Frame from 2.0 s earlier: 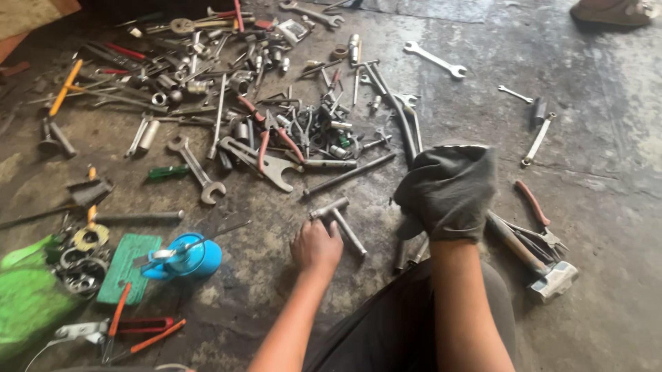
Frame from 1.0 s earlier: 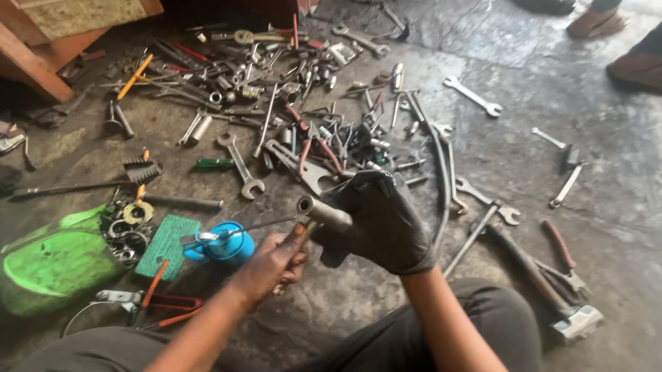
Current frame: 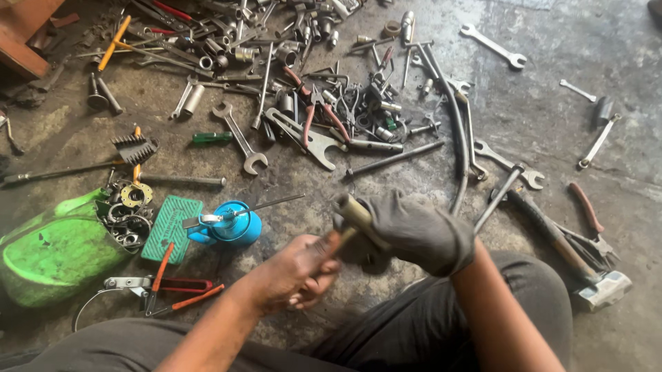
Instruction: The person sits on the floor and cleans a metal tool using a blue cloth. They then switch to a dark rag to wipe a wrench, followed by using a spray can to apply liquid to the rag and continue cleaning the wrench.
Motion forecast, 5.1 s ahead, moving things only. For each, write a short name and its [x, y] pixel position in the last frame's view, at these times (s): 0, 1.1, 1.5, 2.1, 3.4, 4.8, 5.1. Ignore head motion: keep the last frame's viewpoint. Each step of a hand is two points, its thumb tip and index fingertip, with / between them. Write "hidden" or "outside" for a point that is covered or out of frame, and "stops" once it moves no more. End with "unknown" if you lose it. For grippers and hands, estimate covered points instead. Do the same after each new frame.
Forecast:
T-shaped metal socket wrench: [350, 227] [376, 232] [354, 214] [340, 205] [365, 221] [345, 213] [341, 222]
dark grey rag: [412, 232] [406, 244] [403, 229] [398, 216] [407, 260] [389, 218] [389, 215]
left hand: [332, 234]/[317, 272] [361, 242]/[340, 265] [348, 228]/[340, 257] [328, 212]/[334, 248] [354, 237]/[345, 244] [329, 231]/[325, 261] [326, 236]/[317, 260]
right hand: [369, 230]/[360, 213] [368, 230]/[364, 218] [387, 235]/[387, 220] [358, 215]/[366, 193] [375, 225]/[371, 214] [346, 226]/[337, 202] [331, 219]/[328, 195]

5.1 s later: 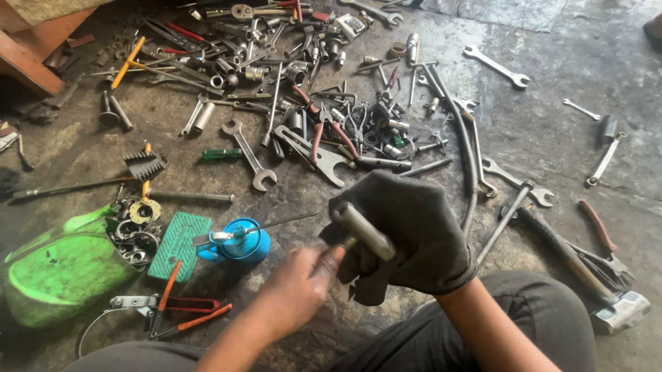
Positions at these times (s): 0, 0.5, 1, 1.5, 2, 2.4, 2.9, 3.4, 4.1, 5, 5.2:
T-shaped metal socket wrench: [356, 237] [360, 254] [362, 254] [363, 253] [371, 253] [338, 216] [347, 214] [351, 217] [352, 221] [350, 216] [380, 208]
dark grey rag: [410, 232] [401, 239] [379, 240] [400, 252] [398, 253] [408, 233] [400, 238] [406, 248] [406, 233] [382, 240] [385, 243]
left hand: [341, 251]/[331, 275] [364, 253]/[347, 270] [352, 258]/[347, 283] [346, 261]/[351, 290] [354, 260]/[354, 293] [316, 234]/[320, 266] [334, 236]/[343, 267] [336, 236]/[347, 266] [340, 240]/[352, 270] [353, 248]/[349, 233] [371, 279]/[363, 258]
right hand: [351, 235]/[347, 211] [369, 228]/[375, 218] [356, 254]/[361, 248] [366, 266]/[359, 242] [363, 246]/[355, 232] [356, 262]/[354, 210] [372, 228]/[368, 226] [387, 209]/[367, 225] [369, 226]/[366, 219] [343, 230]/[338, 224] [368, 219]/[360, 221]

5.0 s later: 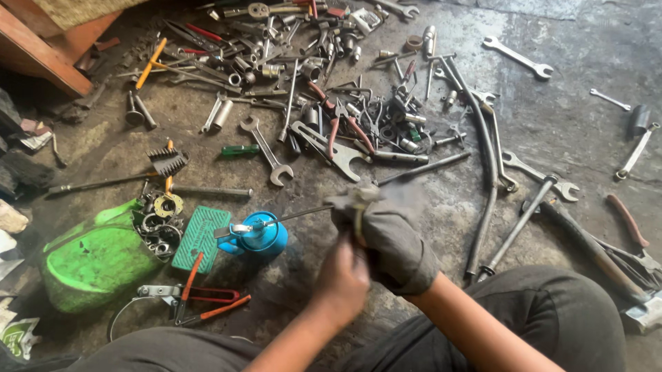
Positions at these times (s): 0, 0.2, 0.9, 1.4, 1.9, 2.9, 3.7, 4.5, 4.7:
T-shaped metal socket wrench: [359, 215] [389, 206] [394, 189] [385, 174] [398, 166] [372, 161] [351, 213] [327, 210] [320, 208]
dark grey rag: [391, 238] [395, 241] [396, 242] [401, 230] [434, 210] [412, 242] [397, 262] [446, 211] [435, 210]
left hand: [362, 246]/[358, 231] [381, 276]/[373, 256] [317, 217]/[316, 207] [311, 214]/[312, 204] [308, 215]/[310, 204] [297, 200]/[309, 198] [367, 235]/[373, 223] [335, 223]/[336, 231] [328, 222]/[330, 230]
right hand: [353, 229]/[348, 222] [377, 217]/[369, 219] [401, 192]/[381, 199] [393, 193]/[386, 200] [407, 187]/[408, 197] [399, 219]/[390, 234] [377, 217]/[370, 247] [428, 224]/[443, 199] [436, 224]/[446, 205]

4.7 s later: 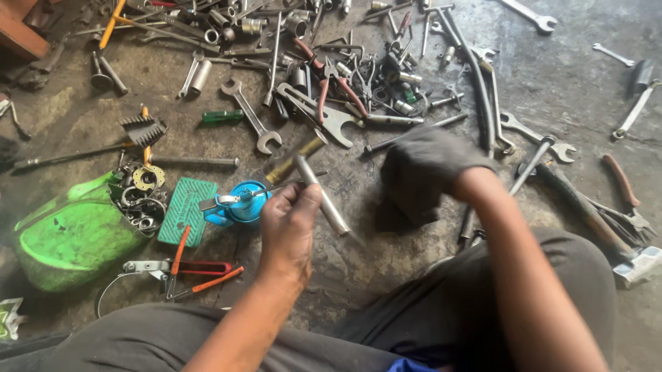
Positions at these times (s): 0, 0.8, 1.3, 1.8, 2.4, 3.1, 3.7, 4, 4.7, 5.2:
T-shaped metal socket wrench: [307, 174] [297, 174] [302, 177] [301, 178] [312, 180] [313, 177] [316, 180] [320, 179] [340, 190] [336, 189]
dark grey rag: [426, 174] [405, 206] stops
blue cloth: [412, 365] outside [480, 318] [499, 350] [465, 296] [509, 317] [490, 309] [491, 313] [467, 306] [360, 288]
left hand: [316, 188]/[318, 196] [310, 190]/[314, 200] [316, 200]/[315, 208] [314, 202]/[312, 210] [325, 206]/[323, 214] [325, 205]/[321, 215] [325, 206]/[319, 215] [328, 208]/[325, 216] [344, 220]/[342, 224] [352, 227]/[348, 227]
right hand: [427, 188]/[437, 169] outside [509, 279]/[485, 262] [563, 311]/[565, 275] [477, 252]/[460, 242] [580, 289]/[599, 244] [484, 292]/[481, 280] [485, 281]/[480, 277] [526, 235]/[513, 225] [381, 237]/[384, 207]

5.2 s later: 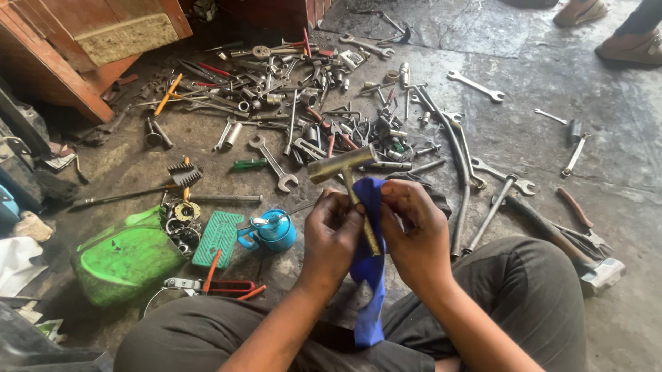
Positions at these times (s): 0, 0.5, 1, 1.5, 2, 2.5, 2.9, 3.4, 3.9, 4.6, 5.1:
T-shaped metal socket wrench: [349, 182] [388, 190] [376, 194] [371, 205] [364, 202] [360, 197] [368, 199] [373, 188] [365, 190] [304, 163] [303, 165]
blue cloth: [369, 253] [376, 248] [385, 263] [363, 262] [364, 258] [364, 283] [361, 275] [385, 262] [378, 267] [380, 257] [383, 217]
left hand: [361, 210]/[358, 210] [382, 228]/[383, 213] [354, 205]/[344, 196] [346, 199]/[344, 212] [360, 207]/[342, 217] [332, 192]/[327, 208] [356, 204]/[341, 214] [343, 186]/[340, 203] [350, 194]/[342, 202] [259, 159]/[271, 167] [257, 162]/[268, 168]
right hand: [383, 213]/[384, 191] [377, 200]/[375, 192] [371, 216]/[369, 199] [395, 230]/[370, 218] [371, 216]/[377, 219] [386, 236]/[369, 242] [378, 230]/[372, 228] [401, 216]/[380, 221] [378, 218]/[373, 218] [399, 213]/[381, 214] [411, 212]/[381, 202]

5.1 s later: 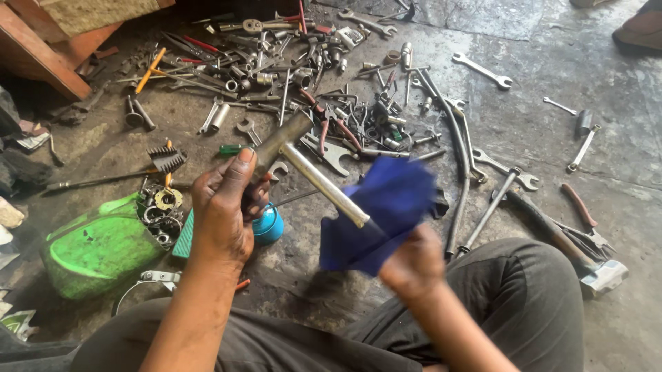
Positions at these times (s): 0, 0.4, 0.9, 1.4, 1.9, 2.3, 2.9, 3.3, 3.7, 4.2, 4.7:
T-shaped metal socket wrench: [296, 158] [308, 164] [349, 222] [341, 234] [384, 223] [387, 218] [400, 228] [387, 217] [370, 237] [394, 244] [409, 251]
blue cloth: [381, 215] [360, 230] [399, 215] [356, 227] [382, 240] [378, 243] [394, 250] [415, 218] [392, 208] [385, 231] [397, 224]
left hand: [244, 153]/[257, 160] [259, 158]/[270, 171] [324, 210]/[319, 221] [352, 233]/[338, 224] [361, 221]/[361, 227] [350, 205]/[348, 192] [369, 218]/[372, 181] [345, 216]/[352, 182] [355, 225]/[360, 182] [362, 231]/[372, 186] [376, 227]/[378, 183]
right hand: [411, 210]/[379, 199] [406, 231]/[392, 207] [433, 223]/[424, 204] [361, 236]/[357, 207] [393, 202]/[388, 212] [407, 215]/[389, 197] [430, 192]/[395, 206] [450, 204]/[410, 189] [409, 222]/[397, 205] [404, 215]/[390, 196] [420, 215]/[407, 191]

